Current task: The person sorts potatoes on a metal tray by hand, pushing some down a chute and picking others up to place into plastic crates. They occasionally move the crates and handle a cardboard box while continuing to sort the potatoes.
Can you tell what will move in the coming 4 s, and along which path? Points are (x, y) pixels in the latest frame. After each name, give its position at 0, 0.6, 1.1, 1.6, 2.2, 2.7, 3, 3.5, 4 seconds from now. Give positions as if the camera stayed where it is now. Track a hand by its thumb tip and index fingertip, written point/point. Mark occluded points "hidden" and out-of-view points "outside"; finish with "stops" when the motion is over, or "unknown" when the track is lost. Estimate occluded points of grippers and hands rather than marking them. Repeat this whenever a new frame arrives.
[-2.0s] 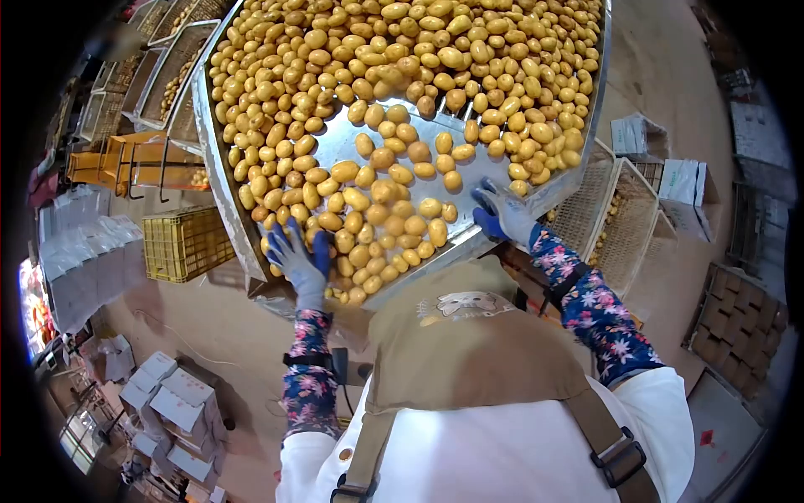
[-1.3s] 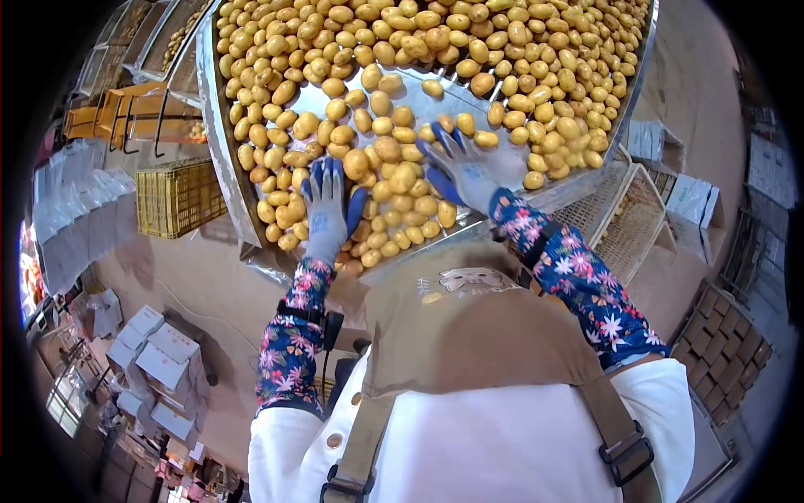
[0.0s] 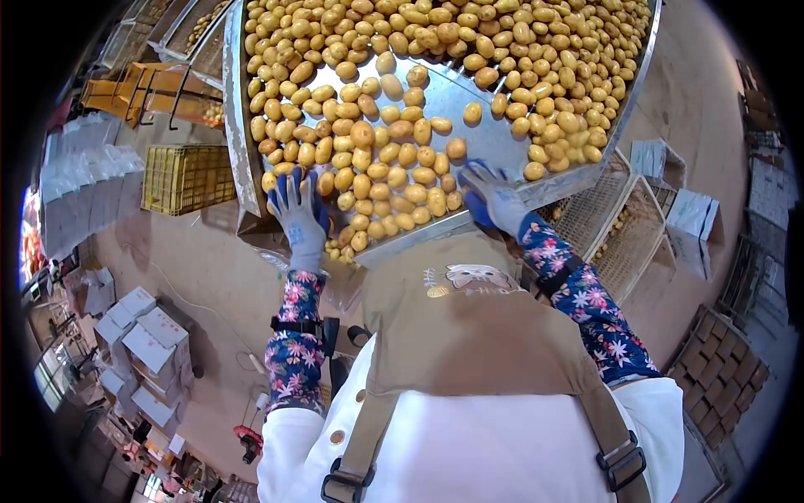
left hand: (323, 193)/(312, 167) (340, 163)/(322, 138) (371, 223)/(368, 202) (350, 214)/(345, 211) (334, 119)/(327, 102) (341, 112)/(332, 102) (348, 89)/(342, 76) (449, 81)/(474, 55) (410, 189)/(415, 165)
right hand: (465, 187)/(461, 169) (432, 155)/(437, 117) (444, 170)/(445, 135) (467, 197)/(486, 162) (490, 190)/(485, 175) (499, 79)/(500, 68) (485, 88)/(494, 61) (479, 129)/(474, 114) (500, 169)/(500, 147)

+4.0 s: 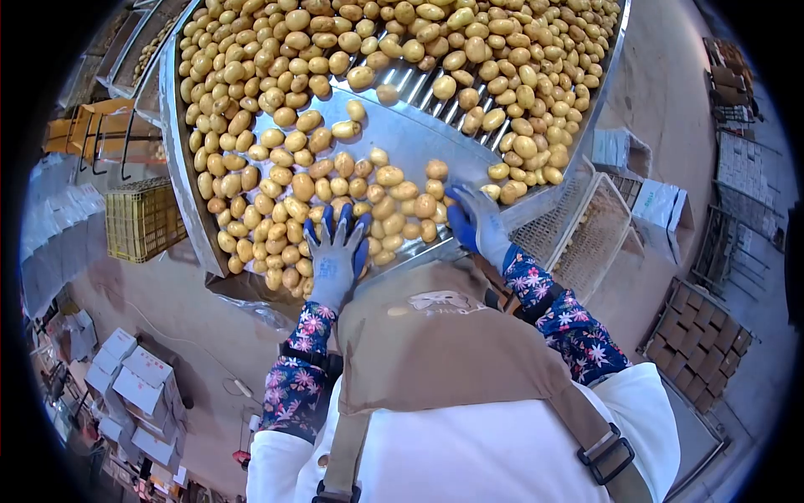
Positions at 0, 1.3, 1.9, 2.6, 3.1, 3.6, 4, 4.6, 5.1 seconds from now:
round brownish potato: hidden (433, 266) (435, 280) (422, 303) (423, 294) (563, 272) hidden hidden hidden
left hand: (364, 239)/(366, 214) (368, 210)/(366, 190) (405, 309)/(392, 272) (413, 281)/(410, 286) (422, 285)/(419, 276) (334, 264)/(315, 237) (355, 265)/(336, 228) (329, 271)/(309, 242) (284, 290)/(259, 273)
right hand: (455, 206)/(454, 182) (440, 275)/(425, 240) (437, 282)/(421, 257) (427, 329)/(410, 283) (438, 329)/(419, 286) (557, 275)/(553, 255) (447, 257)/(441, 233) (370, 240)/(356, 225) (437, 226)/(447, 197)

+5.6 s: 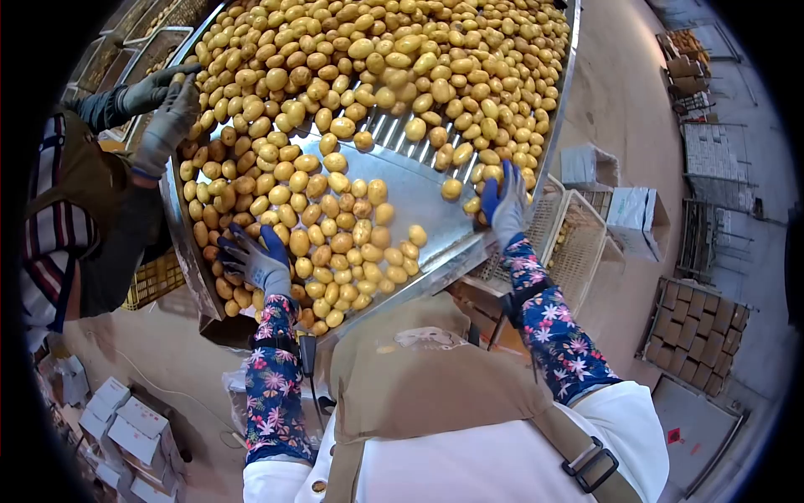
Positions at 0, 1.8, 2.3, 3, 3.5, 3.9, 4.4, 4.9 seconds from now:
small yellow potato: hidden (463, 142) (572, 253) hidden hidden hidden hidden hidden
handful of yellow potatoes: hidden hidden hidden hidden hidden (425, 226) (408, 280) (404, 304)
left hand: (265, 224)/(230, 221) (308, 254)/(289, 229) (347, 299)/(346, 278) (335, 307)/(325, 289) (325, 310)/(313, 292) (306, 305)/(300, 296) (337, 275)/(319, 260) (387, 302)/(375, 269)
right hand: (482, 178)/(494, 160) (448, 139)/(456, 134) (574, 247)/(552, 230) (429, 238)/(431, 216) (373, 152)/(384, 133) (417, 219)/(416, 224) (395, 295)/(389, 269) (404, 297)/(385, 293)

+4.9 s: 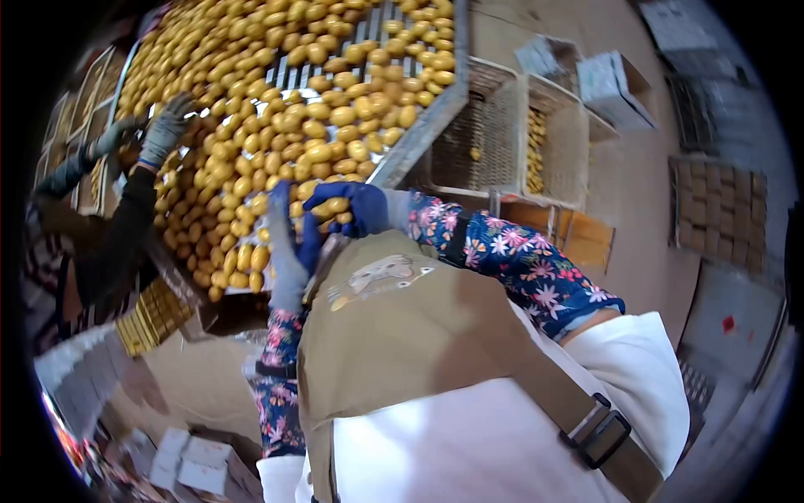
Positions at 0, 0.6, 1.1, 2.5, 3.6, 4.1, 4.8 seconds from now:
handful of yellow potatoes: (332, 209) (462, 169) hidden hidden hidden hidden hidden
small yellow potato: hidden hidden hidden hidden (307, 168) (306, 148) (305, 123)
left hand: (313, 213)/(288, 185) (289, 198)/(272, 177) (277, 257)/(268, 245) (269, 243)/(266, 219) (298, 182)/(280, 151) (288, 265)/(272, 246) (291, 270)/(274, 241)
right hand: (325, 201)/(309, 206) (475, 142)/(452, 150) (496, 192)/(494, 184) (341, 169)/(343, 156) (301, 165)/(285, 158) (301, 110)/(291, 107) (297, 131)/(292, 125)

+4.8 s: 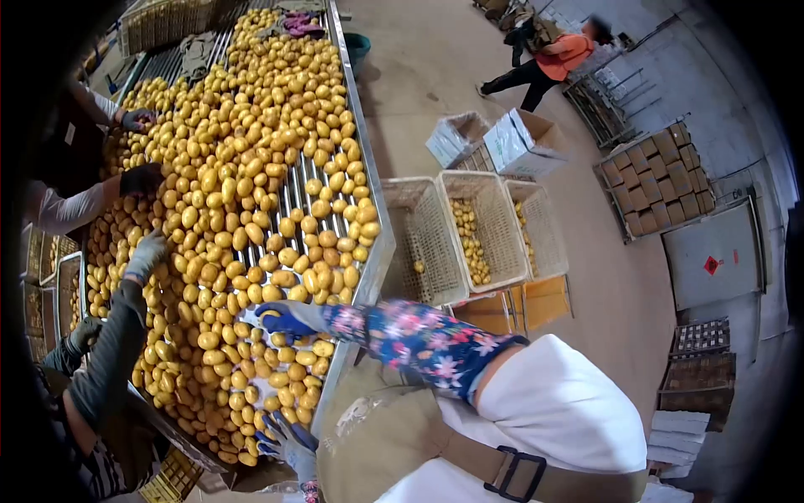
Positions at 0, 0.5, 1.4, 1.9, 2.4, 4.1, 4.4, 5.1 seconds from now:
small yellow potato: (269, 314) (473, 275) hidden hidden hidden hidden hidden hidden
pair of yellow potatoes: hidden hidden hidden (270, 332) (341, 360) (376, 335) hidden hidden
left hand: (296, 430)/(273, 410) (295, 422)/(274, 408) (244, 408)/(225, 398) (267, 450)/(246, 446) (265, 416)/(242, 404) (279, 413)/(254, 401) (285, 402)/(255, 397) (245, 414)/(222, 410)
right hand: (265, 326)/(257, 315) (469, 255)/(454, 251) (270, 339)/(253, 337) (262, 340)/(263, 329) (322, 347)/(322, 357) (375, 302)/(359, 307) (447, 288)/(449, 273) (319, 277)/(310, 285)

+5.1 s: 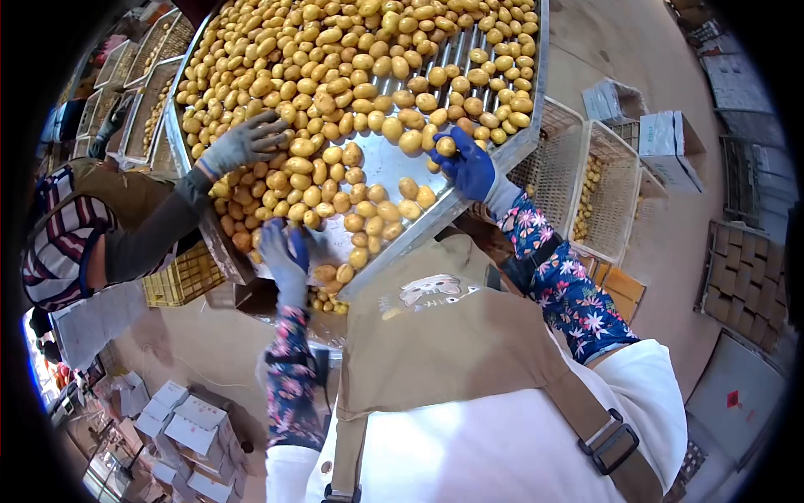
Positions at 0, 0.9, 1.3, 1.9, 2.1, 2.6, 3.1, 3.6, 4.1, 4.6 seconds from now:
oval yellow potato: (446, 146) (594, 187) hidden hidden hidden hidden hidden hidden hidden hidden
left hand: (299, 230)/(277, 218) (282, 283)/(254, 273) (315, 207)/(291, 189) (312, 244)/(300, 225) (265, 206)/(236, 205) (310, 218)/(295, 203) (315, 211)/(292, 196) (334, 252)/(315, 232) (293, 297)/(289, 297) (301, 281)/(298, 274)
right hand: (456, 128)/(442, 132) (590, 183)/(579, 174) (389, 224)/(386, 204) (441, 90)/(440, 76) (376, 144)/(387, 108) (414, 185)/(401, 162) (346, 273)/(329, 257) (367, 239)/(353, 214) (414, 201)/(409, 181) (386, 219)/(366, 208)

